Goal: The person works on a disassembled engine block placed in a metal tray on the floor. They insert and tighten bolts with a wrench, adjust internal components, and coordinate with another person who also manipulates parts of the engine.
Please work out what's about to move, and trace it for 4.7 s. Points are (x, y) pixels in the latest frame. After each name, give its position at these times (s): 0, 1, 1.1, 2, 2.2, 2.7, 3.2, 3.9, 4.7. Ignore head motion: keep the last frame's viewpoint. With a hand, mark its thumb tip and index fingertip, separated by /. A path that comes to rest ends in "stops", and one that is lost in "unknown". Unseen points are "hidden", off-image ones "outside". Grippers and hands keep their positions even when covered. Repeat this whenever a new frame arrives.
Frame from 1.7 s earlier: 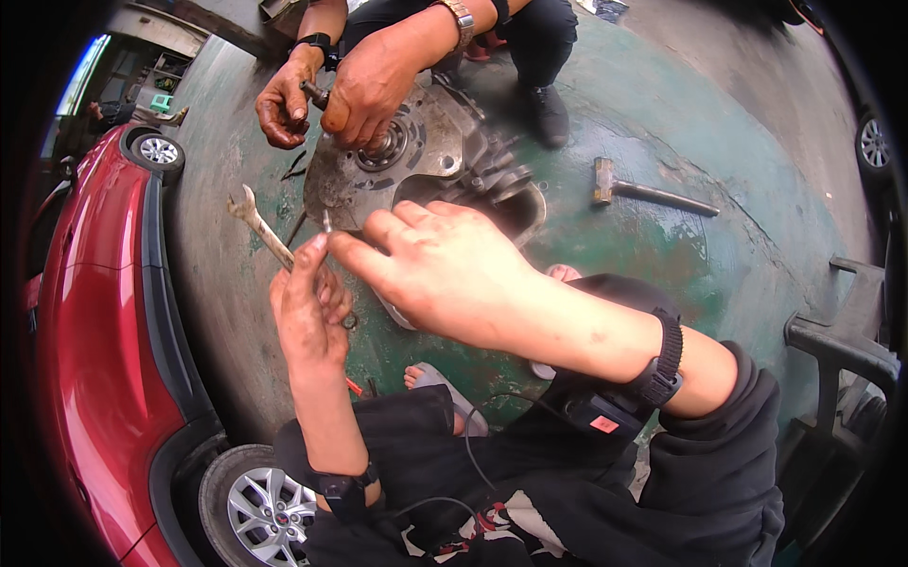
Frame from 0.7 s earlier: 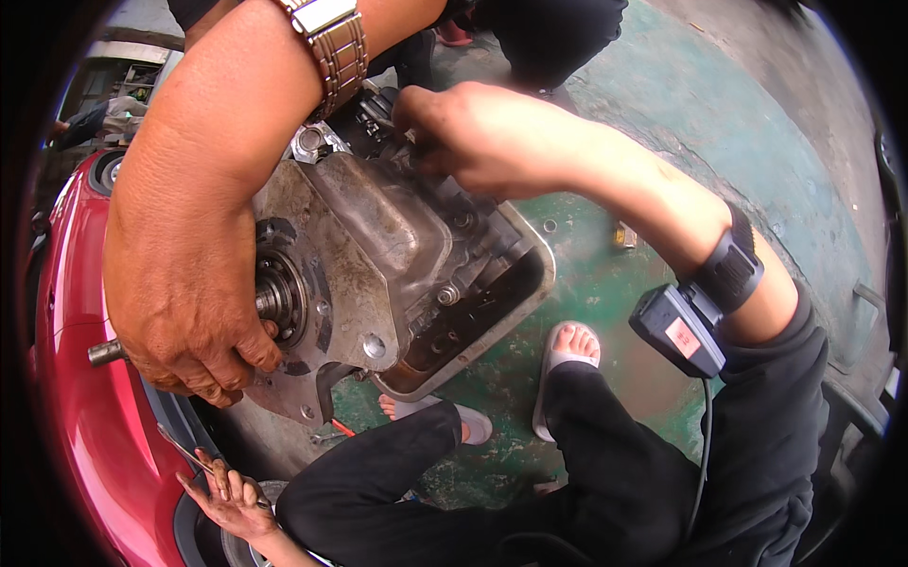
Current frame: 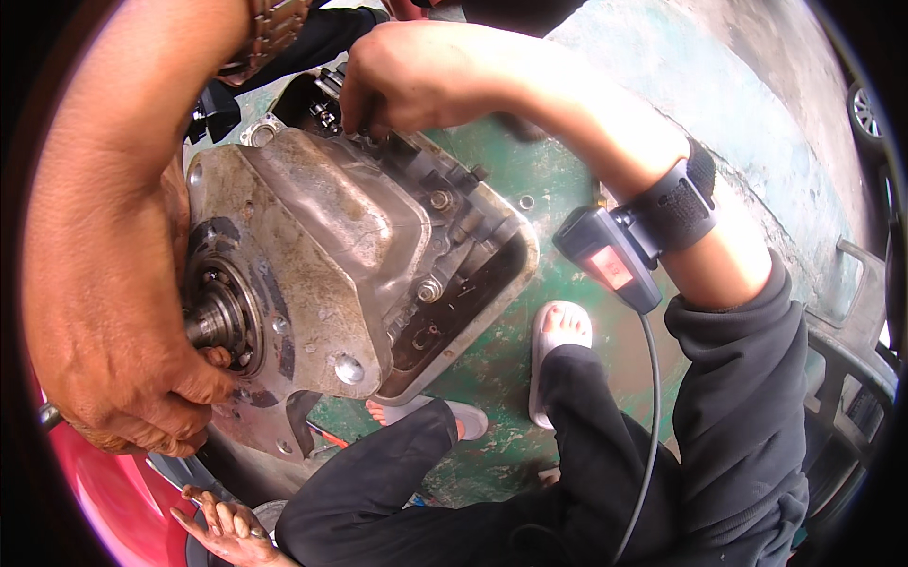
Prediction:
left hand: (174, 512)/(182, 483) (188, 497)/(199, 477) stops
right hand: (385, 127)/(358, 123) (386, 136)/(352, 126) (389, 137)/(366, 120) (379, 131)/(350, 120) (378, 122)/(357, 94) (373, 133)/(344, 114) (377, 134)/(357, 123) (378, 145)/(353, 127) (389, 136)/(376, 115)

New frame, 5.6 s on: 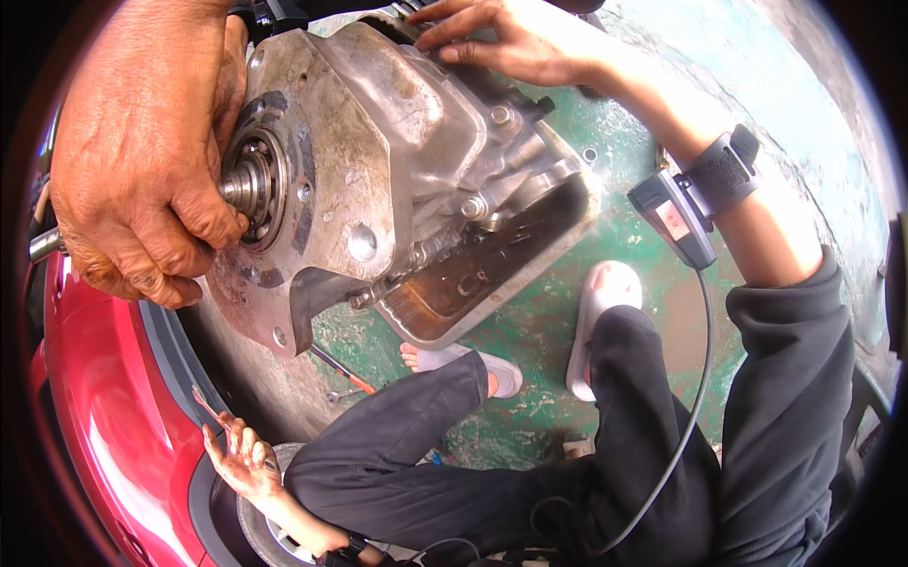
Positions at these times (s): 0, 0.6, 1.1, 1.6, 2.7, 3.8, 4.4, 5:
steel combination wrench: (223, 421) (227, 423) (237, 425) (245, 438) (288, 465) (279, 517) (447, 423) (534, 499)
left hand: (203, 428)/(219, 413) (207, 427)/(221, 415) (215, 424)/(234, 415) (216, 427)/(229, 414) (285, 463)/(282, 444) (256, 518)/(247, 485) (461, 479)/(482, 448) (507, 481)/(508, 479)
right hand: (446, 54)/(425, 42) (462, 60)/(437, 47) (479, 49)/(451, 37) (529, 10)/outside outside (480, 31)/(464, 19) (590, 212)/(625, 189) (526, 518)/(546, 471)

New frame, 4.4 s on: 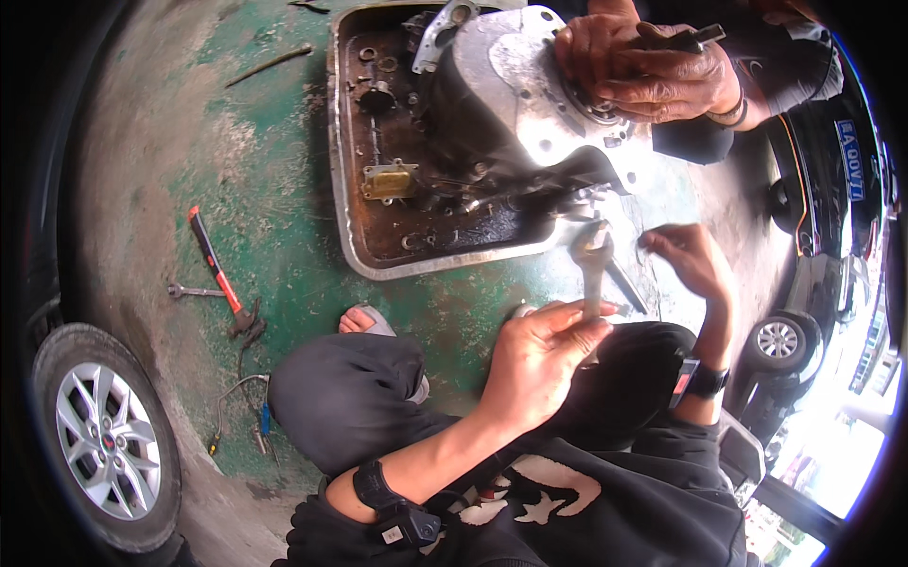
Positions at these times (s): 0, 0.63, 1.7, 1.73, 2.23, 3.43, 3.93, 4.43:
steel combination wrench: (592, 291) (613, 355) (615, 223) (614, 220) (605, 212) (582, 302) (595, 284) (563, 305)
left hand: (600, 326)/(606, 310) (593, 347)/(606, 337) (535, 255)/(533, 238) (536, 257)/(534, 240) (539, 268)/(540, 255) (578, 269)/(578, 263) (553, 266)/(546, 254) (533, 295)/(523, 274)
right hand: (642, 236)/(641, 237) (611, 367)/(607, 345) (641, 238)/(635, 221) (640, 235)/(635, 219) (624, 233)/(619, 217) (597, 314)/(596, 306) (628, 299)/(629, 302) (592, 317)/(587, 304)

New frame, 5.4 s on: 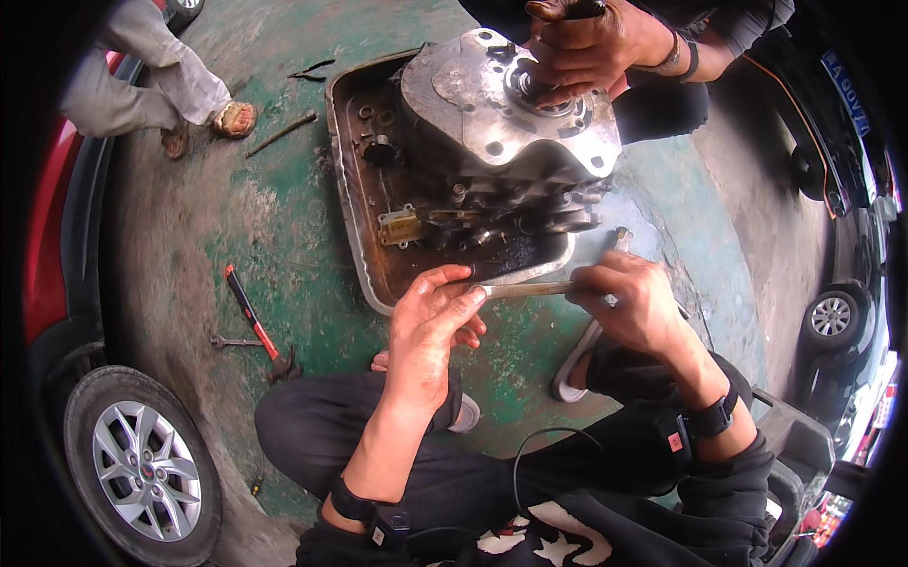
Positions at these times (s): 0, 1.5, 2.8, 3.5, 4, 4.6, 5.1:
steel combination wrench: (536, 289) (568, 202) (574, 242) (559, 212) (543, 212) (542, 240) (546, 227)
left hand: (474, 292)/(464, 272) (423, 270)/(439, 256) (479, 263)/(470, 250) (530, 202)/(519, 222) (513, 187)/(504, 217) (505, 182)/(515, 210) (515, 184)/(507, 209)
right hand: (580, 299)/(581, 283) (604, 226)/(602, 208) (594, 253)/(609, 281) (584, 216)/(599, 237) (563, 223)/(579, 248) (557, 269)/(554, 274) (565, 248)/(576, 276)

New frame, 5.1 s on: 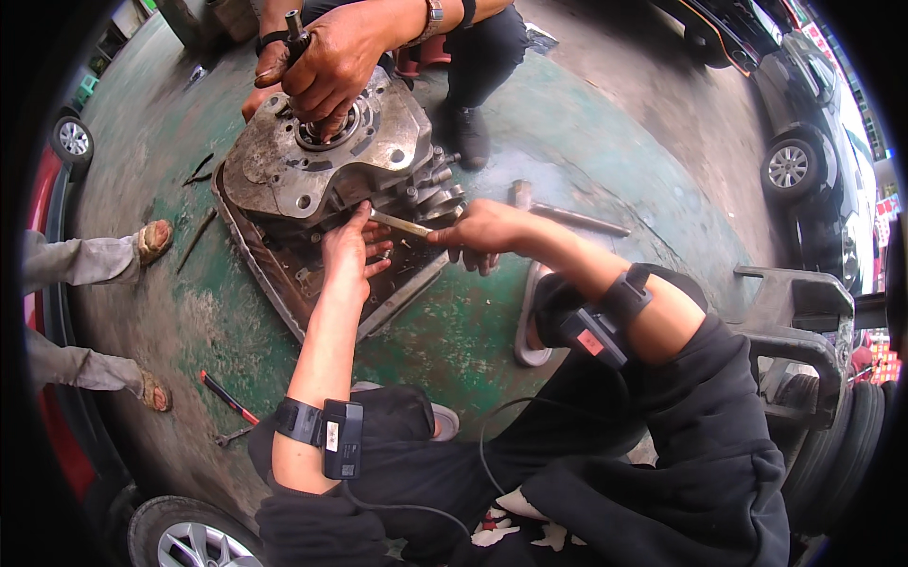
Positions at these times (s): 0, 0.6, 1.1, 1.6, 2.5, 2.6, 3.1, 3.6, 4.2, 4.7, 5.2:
steel combination wrench: (406, 225) (404, 242) (410, 223) (396, 254) (401, 251) (401, 260) (379, 276) (402, 259) (424, 202) (398, 259) (419, 206)
right hand: (428, 235)/(458, 254) (428, 272)/(446, 275) (433, 236)/(446, 248) (414, 291)/(431, 298) (423, 281)/(439, 305) (416, 290)/(428, 313) (382, 329)/(396, 339) (434, 304)/(432, 295) (471, 195)/(469, 197) (421, 299)/(427, 304) (465, 202)/(465, 209)

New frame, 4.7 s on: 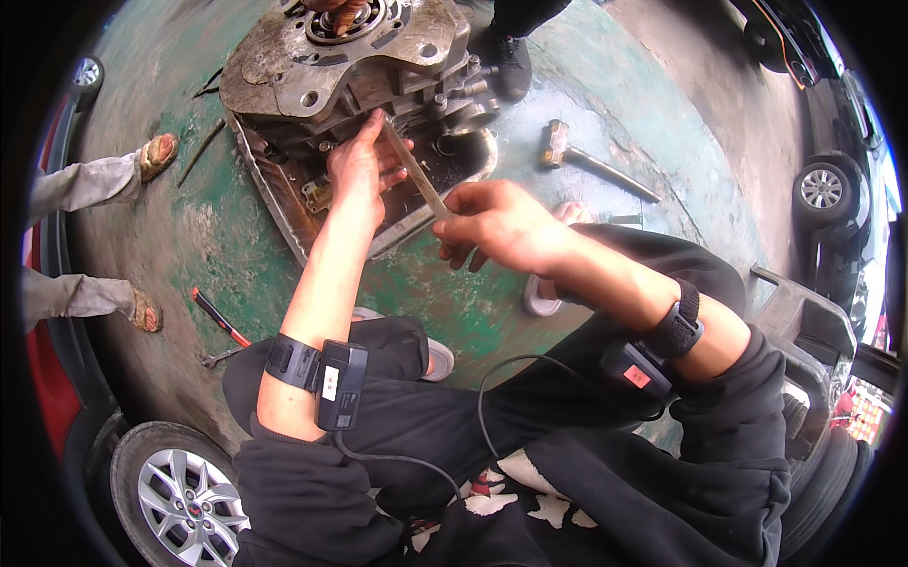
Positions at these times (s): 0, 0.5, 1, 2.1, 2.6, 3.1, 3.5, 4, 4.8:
steel combination wrench: (418, 176) (450, 123) (397, 186) (402, 184) (445, 125) (402, 179) (451, 116) (405, 180) (429, 162)
right hand: (440, 224)/(444, 231) (503, 126)/(501, 134) (416, 250)/(423, 255) (423, 242)/(430, 246) (495, 125)/(495, 136) (418, 225)/(424, 230) (506, 118)/(500, 125) (429, 234)/(433, 243) (458, 198)/(460, 211)

